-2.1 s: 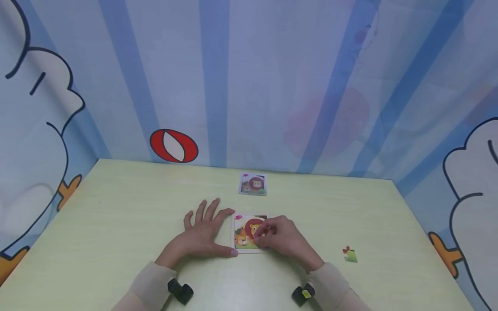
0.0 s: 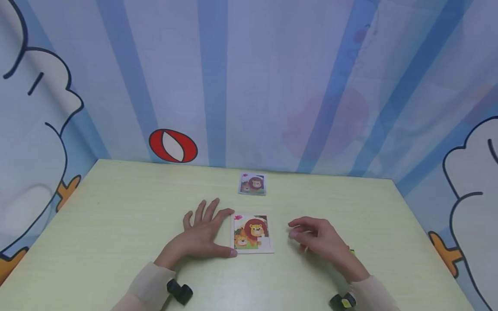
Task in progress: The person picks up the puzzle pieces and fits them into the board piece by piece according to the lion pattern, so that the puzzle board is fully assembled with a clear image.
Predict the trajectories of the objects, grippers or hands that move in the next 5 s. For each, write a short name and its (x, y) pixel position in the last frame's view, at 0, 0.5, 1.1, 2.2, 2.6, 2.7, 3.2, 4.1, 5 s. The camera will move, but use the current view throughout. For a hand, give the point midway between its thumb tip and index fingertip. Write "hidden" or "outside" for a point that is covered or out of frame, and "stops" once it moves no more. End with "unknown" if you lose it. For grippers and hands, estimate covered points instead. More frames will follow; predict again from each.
green puzzle piece with red tab: (352, 251) (352, 251) (352, 251) (349, 253) (345, 251) (340, 250) (322, 246) (294, 244) (267, 241)
right hand: (286, 224) (310, 223) (331, 226) (338, 243) (336, 240) (333, 238) (315, 233) (289, 230) (265, 229)

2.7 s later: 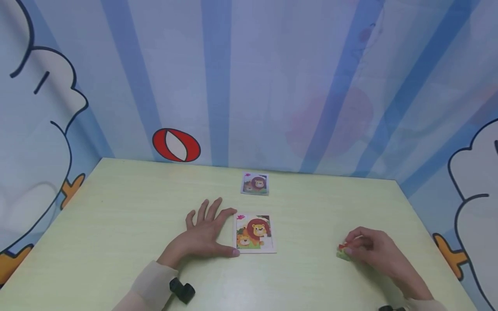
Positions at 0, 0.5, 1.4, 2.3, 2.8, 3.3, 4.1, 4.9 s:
green puzzle piece with red tab: (343, 251) (325, 246) (296, 244) (270, 241) (267, 242) stops
right hand: (336, 238) (317, 233) (292, 231) (267, 229) stops

